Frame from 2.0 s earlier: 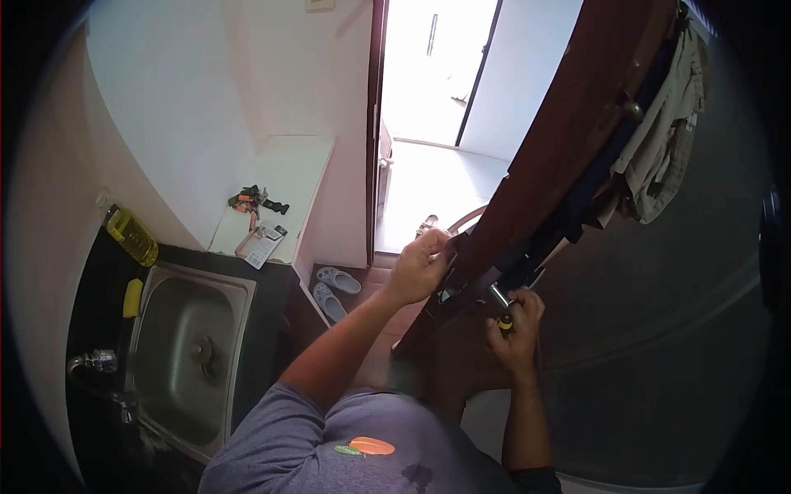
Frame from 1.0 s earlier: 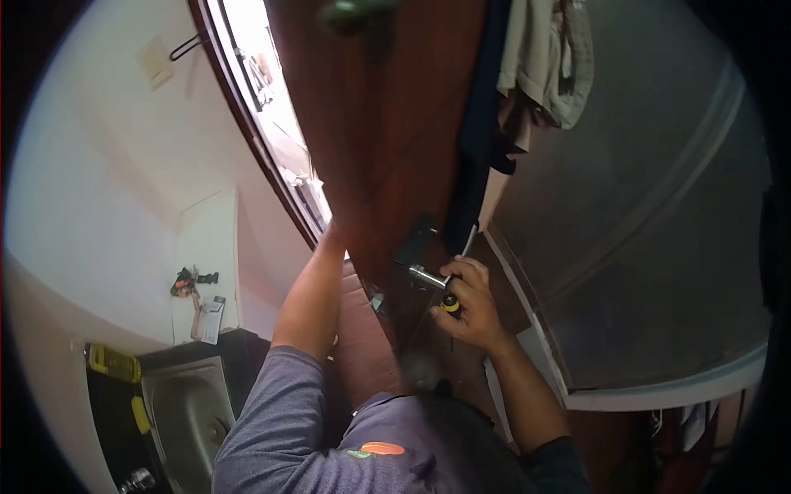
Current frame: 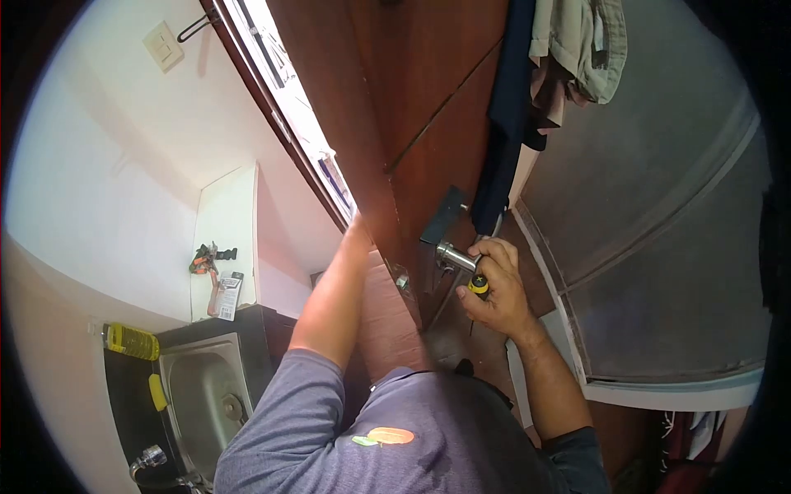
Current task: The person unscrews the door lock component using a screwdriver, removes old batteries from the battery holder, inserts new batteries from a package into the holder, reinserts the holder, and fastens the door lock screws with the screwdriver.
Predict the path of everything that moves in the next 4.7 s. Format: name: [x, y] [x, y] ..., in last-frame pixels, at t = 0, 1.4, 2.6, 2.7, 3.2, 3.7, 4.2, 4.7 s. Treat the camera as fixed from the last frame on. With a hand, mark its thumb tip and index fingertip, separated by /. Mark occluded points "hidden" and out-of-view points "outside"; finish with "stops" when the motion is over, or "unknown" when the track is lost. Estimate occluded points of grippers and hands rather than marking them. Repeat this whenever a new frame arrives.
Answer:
black and yellow screwdriver: [478, 287] [480, 288] [549, 259] [550, 255] [549, 252] [550, 249] stops
white and orange key card: hidden [240, 356] [270, 359] stops
left hand: [384, 171]/[396, 175] [240, 357]/[223, 354] [484, 223]/[504, 216] [482, 224]/[501, 215] [524, 240]/[538, 234] [564, 254]/[561, 227] [558, 245]/[559, 216] [550, 247]/[551, 229]
right hand: [462, 291]/[475, 271] [467, 294]/[474, 270] [577, 296]/[588, 274] [581, 290]/[588, 273] [613, 280]/[593, 259] [596, 284]/[595, 256] [594, 270]/[586, 271] [598, 289]/[612, 259]

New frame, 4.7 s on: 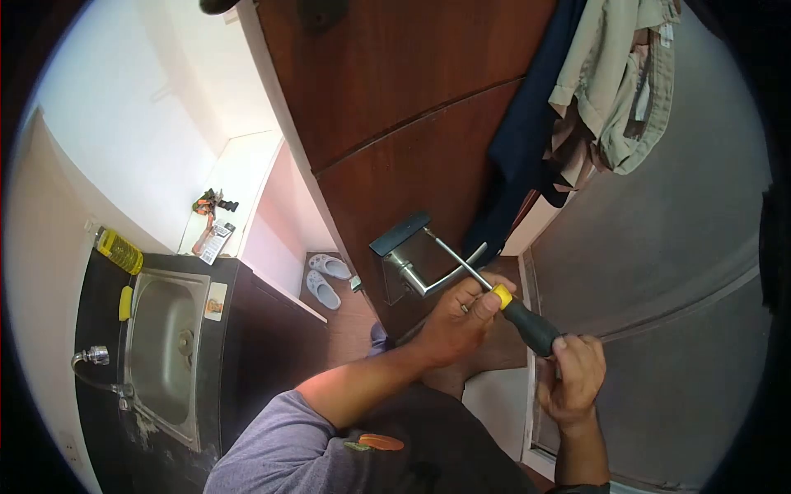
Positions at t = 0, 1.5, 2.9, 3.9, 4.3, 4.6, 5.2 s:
black and yellow screwdriver: [501, 298] [496, 302] [495, 297] [520, 365] [523, 374] [501, 379] [484, 369]
left hand: [497, 298]/[511, 282] [497, 295]/[510, 266] [484, 291]/[504, 276] [424, 266]/[439, 256] [423, 275]/[441, 265] [422, 277]/[443, 270] [407, 264]/[418, 249]
right hand: [534, 359]/[561, 334] [538, 362]/[538, 342] [540, 352]/[538, 332] [547, 407]/[557, 377] [543, 409]/[563, 383] [513, 421]/[541, 396] [491, 418]/[518, 391]

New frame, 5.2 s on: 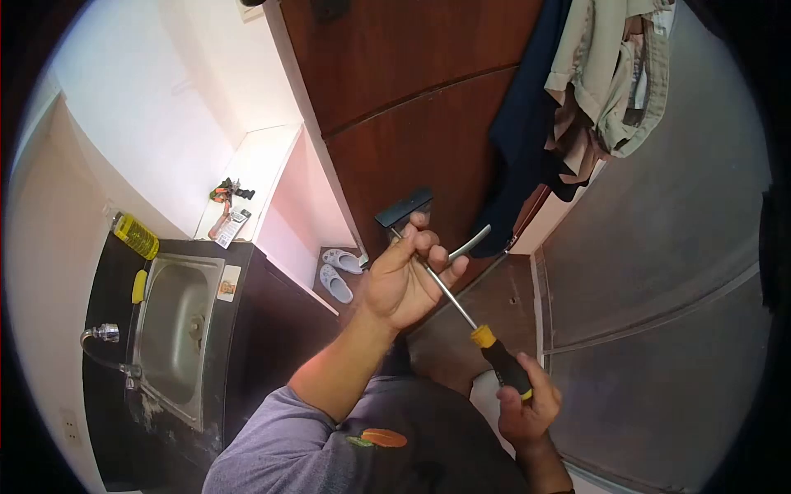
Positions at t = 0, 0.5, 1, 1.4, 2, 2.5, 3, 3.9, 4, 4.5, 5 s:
black and yellow screwdriver: [483, 337] [474, 333] [467, 308] [463, 311] [461, 314] [458, 313] [460, 311] [462, 307] [460, 308] [457, 310] [461, 304]
left hand: [411, 234]/[421, 218] [379, 250]/[384, 214] [447, 303]/[471, 283] [463, 321]/[487, 286] [451, 309]/[483, 274] [452, 311]/[470, 260] [454, 311]/[462, 255] [459, 302]/[448, 246] [450, 299]/[448, 241] [458, 305]/[464, 249] [456, 301]/[457, 245]
right hand: [491, 392]/[519, 364] [487, 391]/[514, 358] [519, 353]/[507, 335] [487, 390]/[524, 346] [484, 388]/[508, 355] [481, 391]/[513, 352] [484, 385]/[511, 349] [490, 388]/[517, 351] [487, 380]/[512, 347] [484, 388]/[513, 348] [497, 374]/[509, 353]

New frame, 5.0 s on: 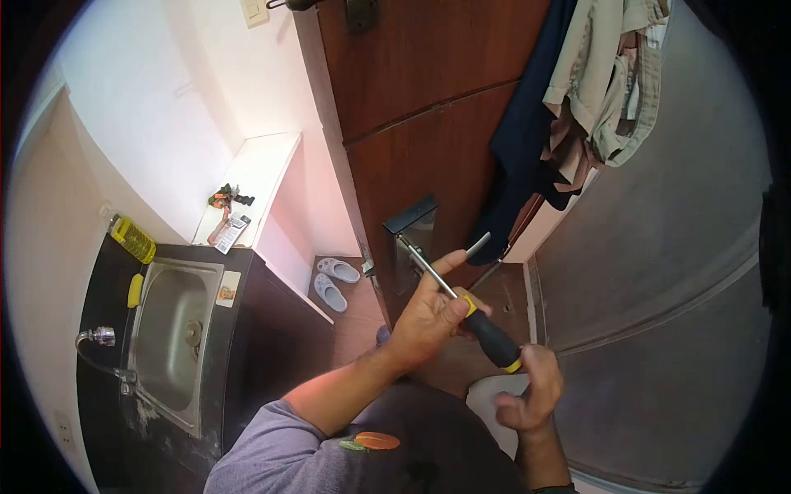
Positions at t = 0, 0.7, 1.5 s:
right hand: [503, 372]/[513, 351] [493, 375]/[508, 353] [478, 382]/[501, 352]

